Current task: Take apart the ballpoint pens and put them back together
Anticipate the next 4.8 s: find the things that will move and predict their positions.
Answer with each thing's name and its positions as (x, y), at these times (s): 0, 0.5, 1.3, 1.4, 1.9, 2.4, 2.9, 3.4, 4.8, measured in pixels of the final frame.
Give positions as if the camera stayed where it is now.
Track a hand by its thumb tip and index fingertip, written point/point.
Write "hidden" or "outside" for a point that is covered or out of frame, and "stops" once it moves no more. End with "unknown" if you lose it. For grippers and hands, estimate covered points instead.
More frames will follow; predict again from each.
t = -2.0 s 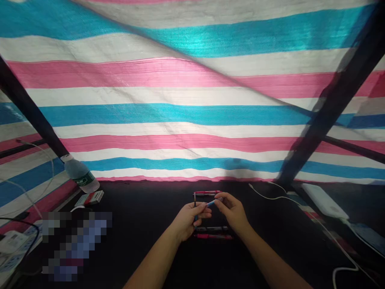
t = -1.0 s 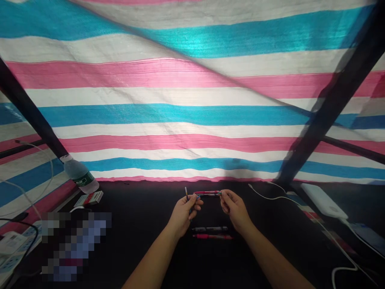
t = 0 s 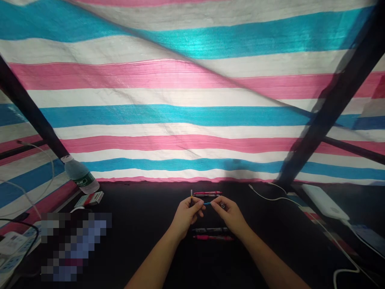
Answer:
blue ballpoint pen: (208, 203) (207, 204) (208, 203) (208, 203) (202, 205) (204, 205) (201, 203) (199, 199) (188, 202)
left hand: (204, 200)/(203, 206) (205, 201)/(203, 204) (206, 204)/(205, 204) (206, 204)/(205, 204) (201, 202)/(205, 197) (205, 208)/(204, 203) (207, 208)/(205, 203) (197, 198)/(199, 193) (190, 191)/(192, 193)
right hand: (212, 202)/(212, 208) (212, 203)/(212, 209) (225, 193)/(219, 199) (220, 194)/(215, 200) (210, 207)/(208, 206) (219, 195)/(221, 206) (208, 210)/(205, 212) (207, 212)/(206, 214) (211, 206)/(209, 209)

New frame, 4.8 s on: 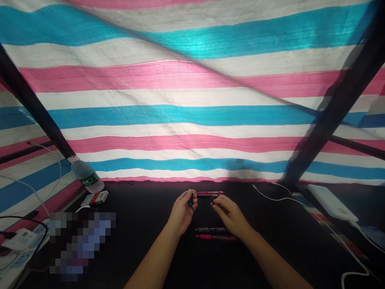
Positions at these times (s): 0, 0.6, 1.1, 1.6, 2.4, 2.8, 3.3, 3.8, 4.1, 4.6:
blue ballpoint pen: (191, 201) (194, 197) (193, 197) (193, 197) (196, 198) (197, 197) (200, 200) (205, 204) (200, 199) (205, 198)
left hand: (193, 190)/(194, 192) (197, 192)/(199, 193) (196, 192)/(199, 194) (196, 192)/(197, 192) (202, 196)/(204, 196) (199, 199)/(203, 190) (196, 201)/(205, 193) (207, 209)/(213, 202) (202, 199)/(207, 197) (203, 201)/(204, 198)
right hand: (214, 205)/(212, 208) (212, 208)/(211, 210) (213, 205)/(212, 209) (213, 206)/(212, 209) (212, 205)/(211, 208) (214, 204)/(212, 206) (213, 205)/(212, 209) (214, 208)/(212, 199) (217, 202)/(211, 195) (218, 199)/(212, 191)

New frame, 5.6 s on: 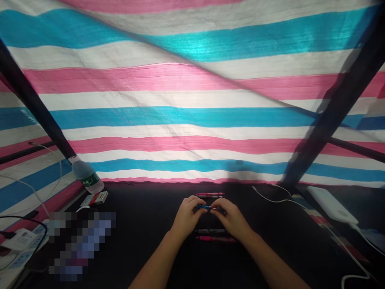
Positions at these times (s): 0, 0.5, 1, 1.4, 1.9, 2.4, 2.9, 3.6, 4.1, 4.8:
blue ballpoint pen: (207, 207) (210, 209) (210, 208) (210, 209) (210, 209) (211, 206) (210, 209) (219, 203) (235, 198) (236, 198)
left hand: (205, 209)/(207, 205) (207, 212)/(213, 210) (206, 209)/(209, 206) (208, 211)/(211, 207) (206, 210)/(210, 207) (206, 209)/(210, 205) (208, 212)/(211, 208) (207, 212)/(208, 201) (208, 217)/(208, 220) (207, 217)/(207, 220)
right hand: (212, 210)/(211, 209) (213, 208)/(211, 217) (213, 205)/(214, 214) (213, 204)/(213, 214) (212, 205)/(213, 214) (211, 209)/(211, 207) (212, 208)/(213, 218) (229, 194)/(224, 196) (252, 187)/(252, 198) (251, 188)/(253, 200)

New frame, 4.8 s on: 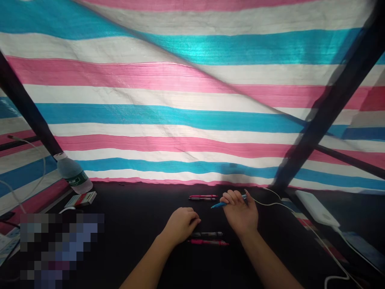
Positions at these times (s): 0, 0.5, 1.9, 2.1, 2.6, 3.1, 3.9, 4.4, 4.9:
blue ballpoint pen: (229, 201) (221, 207) (207, 233) stops
black and clear ballpoint pen: (203, 199) (203, 199) (203, 199) (202, 200) (204, 204) (204, 207) stops
left hand: (200, 220)/(200, 223) (207, 217)/(208, 208) (208, 249)/(209, 235) (208, 249)/(209, 235) (200, 216)/(201, 213) (195, 207)/(199, 206) (196, 207)/(195, 208) (196, 206)/(197, 212) (199, 210)/(199, 205)
right hand: (244, 191)/(245, 204) (236, 193)/(234, 209) (212, 206)/(206, 198) (211, 207)/(205, 200) (212, 202)/(208, 206) (210, 201)/(213, 213) (213, 200)/(211, 207) (211, 202)/(210, 210) (210, 202)/(210, 209)

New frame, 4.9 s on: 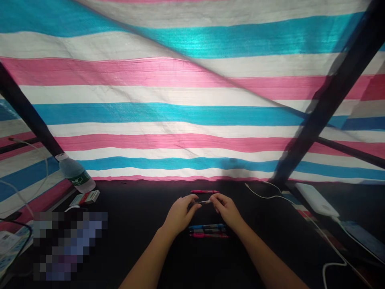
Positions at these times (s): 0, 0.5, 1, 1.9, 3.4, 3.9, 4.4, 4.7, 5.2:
left hand: (200, 205)/(200, 200) (195, 202)/(201, 199) (195, 194)/(195, 200) (202, 202)/(202, 204) (200, 198)/(199, 201) (202, 202)/(201, 203) (200, 199)/(200, 201) (202, 201)/(201, 200) (200, 206)/(204, 195)
right hand: (210, 197)/(211, 204) (213, 193)/(212, 200) (215, 192)/(216, 196) (222, 191)/(218, 194) (208, 198)/(209, 206) (207, 200)/(205, 205) (216, 193)/(211, 200) (204, 206)/(203, 204) (212, 201)/(212, 198)

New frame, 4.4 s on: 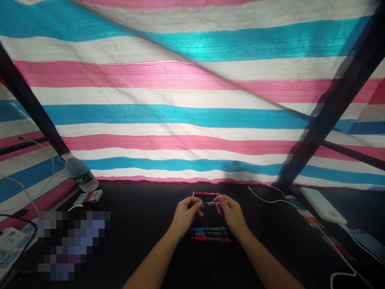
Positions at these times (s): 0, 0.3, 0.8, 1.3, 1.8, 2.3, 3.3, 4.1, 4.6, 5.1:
black and clear ballpoint pen: (207, 204) (204, 205) (201, 201) (199, 205) (197, 199) (193, 198) (188, 197) (191, 197) stops
left hand: (203, 201)/(203, 203) (204, 203)/(203, 202) (203, 208)/(206, 197) (206, 210)/(202, 201) (195, 198)/(196, 194) (191, 201)/(188, 193) (195, 195)/(195, 193) (196, 195)/(198, 195) stops
right hand: (219, 195)/(214, 202) (207, 208)/(205, 206) (215, 203)/(214, 201) (205, 213)/(206, 221) (206, 212)/(210, 222) (207, 212)/(212, 221) (208, 207)/(207, 213) (207, 210)/(209, 218) (207, 209)/(207, 214) (208, 209)/(207, 213)

